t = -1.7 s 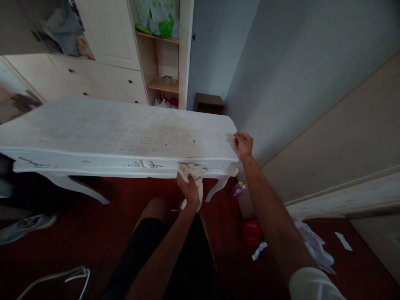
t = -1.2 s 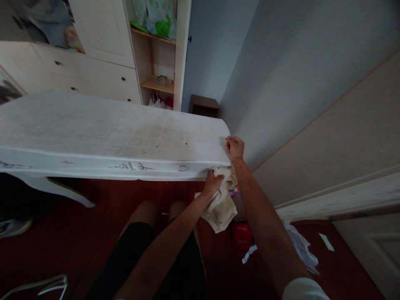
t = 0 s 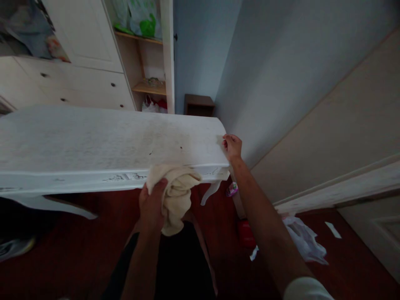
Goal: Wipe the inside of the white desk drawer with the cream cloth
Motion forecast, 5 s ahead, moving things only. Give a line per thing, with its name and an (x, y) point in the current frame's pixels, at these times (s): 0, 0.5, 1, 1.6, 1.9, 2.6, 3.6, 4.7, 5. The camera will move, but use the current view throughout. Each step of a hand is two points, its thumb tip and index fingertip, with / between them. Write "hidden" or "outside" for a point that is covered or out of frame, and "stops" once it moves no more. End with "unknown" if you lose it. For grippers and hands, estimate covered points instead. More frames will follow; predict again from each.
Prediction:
cream cloth: (175, 193) (108, 65) (138, 114) (154, 139) stops
left hand: (165, 178)/(163, 175) (68, 40)/(77, 33) unknown

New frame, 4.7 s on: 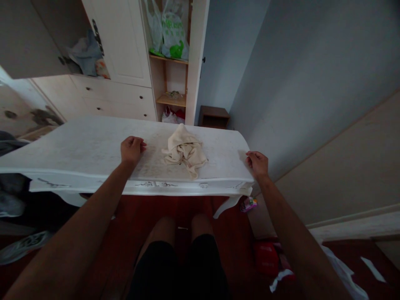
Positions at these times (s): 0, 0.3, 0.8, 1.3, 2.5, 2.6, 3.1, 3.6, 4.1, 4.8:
right hand: (248, 151)/(247, 155) (247, 151)/(247, 156) (247, 152)/(247, 156) (248, 151)/(248, 155) (247, 153)/(246, 156) (247, 153)/(246, 156) (246, 152)/(246, 157) (246, 152)/(246, 157) (257, 166)/(253, 169) (207, 182)/(201, 185)

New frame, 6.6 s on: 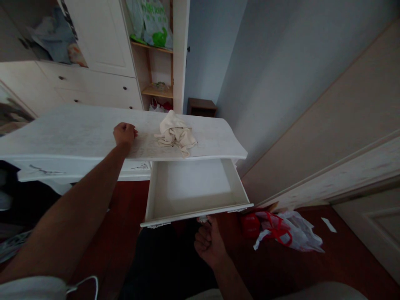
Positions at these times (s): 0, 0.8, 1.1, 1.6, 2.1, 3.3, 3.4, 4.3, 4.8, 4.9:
cream cloth: (176, 133) (176, 133) (176, 133) (171, 133) (169, 145) (203, 171) (198, 172) (169, 200) (173, 206) (180, 206)
right hand: (207, 216)/(204, 226) (201, 221)/(207, 234) (186, 150)/(185, 152) (164, 146)/(169, 122) (169, 158)/(172, 142) (186, 162)/(192, 160) (179, 163)/(185, 161) (164, 206)/(155, 193) (179, 211)/(165, 207) (188, 209)/(173, 206)

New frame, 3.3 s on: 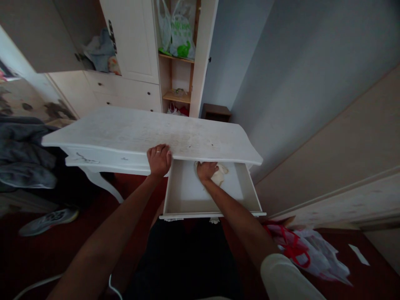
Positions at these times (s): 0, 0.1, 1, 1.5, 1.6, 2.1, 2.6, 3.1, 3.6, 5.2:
cream cloth: (216, 173) (211, 173) (183, 195) (187, 202) (193, 203) (235, 202) (225, 172) (227, 190) (189, 199) (239, 198)
left hand: (169, 152)/(170, 147) (169, 152)/(171, 147) (174, 158)/(172, 148) stops
right hand: (200, 163)/(206, 161) (194, 163)/(199, 162) (178, 201)/(171, 187) (192, 207)/(179, 202) (201, 207)/(186, 202) (240, 203)/(228, 201) (229, 172)/(225, 171) (229, 200)/(220, 189) (184, 208)/(178, 208) (235, 193)/(232, 192)

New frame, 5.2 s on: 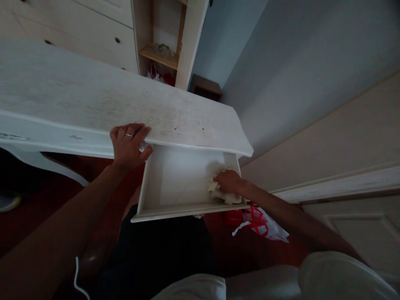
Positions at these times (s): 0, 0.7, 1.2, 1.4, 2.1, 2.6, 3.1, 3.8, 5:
cream cloth: (224, 188) (211, 158) (170, 162) (168, 167) (161, 193) (164, 160) (157, 195) (229, 193) (228, 102)
left hand: (153, 146)/(152, 130) (154, 146)/(152, 130) (151, 143)/(151, 130) (152, 144)/(153, 130) (154, 145)/(152, 130) (141, 140)/(150, 130) (151, 144)/(151, 130) (152, 144)/(148, 128) (147, 143)/(149, 127)
right hand: (221, 185)/(218, 183) (212, 156)/(210, 150) (166, 157)/(165, 142) (155, 159)/(155, 144) (156, 208)/(136, 208) (159, 165)/(144, 155) (153, 211)/(136, 215) (236, 206)/(228, 195) (234, 112)/(236, 94)

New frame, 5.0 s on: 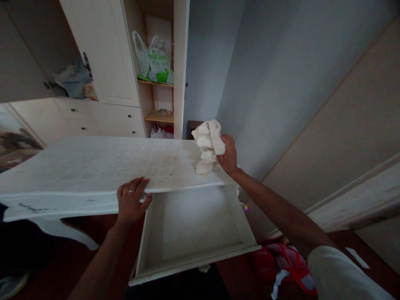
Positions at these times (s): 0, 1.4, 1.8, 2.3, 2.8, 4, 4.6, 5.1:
cream cloth: (209, 145) (201, 164) stops
white desk drawer: (194, 233) (194, 233) (194, 233) (194, 233) (199, 225) (197, 211) (194, 194) (193, 195)
left hand: (149, 193)/(150, 179) (152, 194)/(149, 182) (150, 246)/(152, 246) (199, 288)/(206, 291) (201, 267)/(213, 267) (200, 222)/(208, 231) (193, 189)/(199, 195) (194, 203)/(192, 212)
right hand: (217, 151)/(214, 138) (233, 158)/(240, 153) (233, 161)/(237, 157) (232, 159)/(236, 157) (234, 161)/(236, 158) (233, 163)/(234, 161) stops

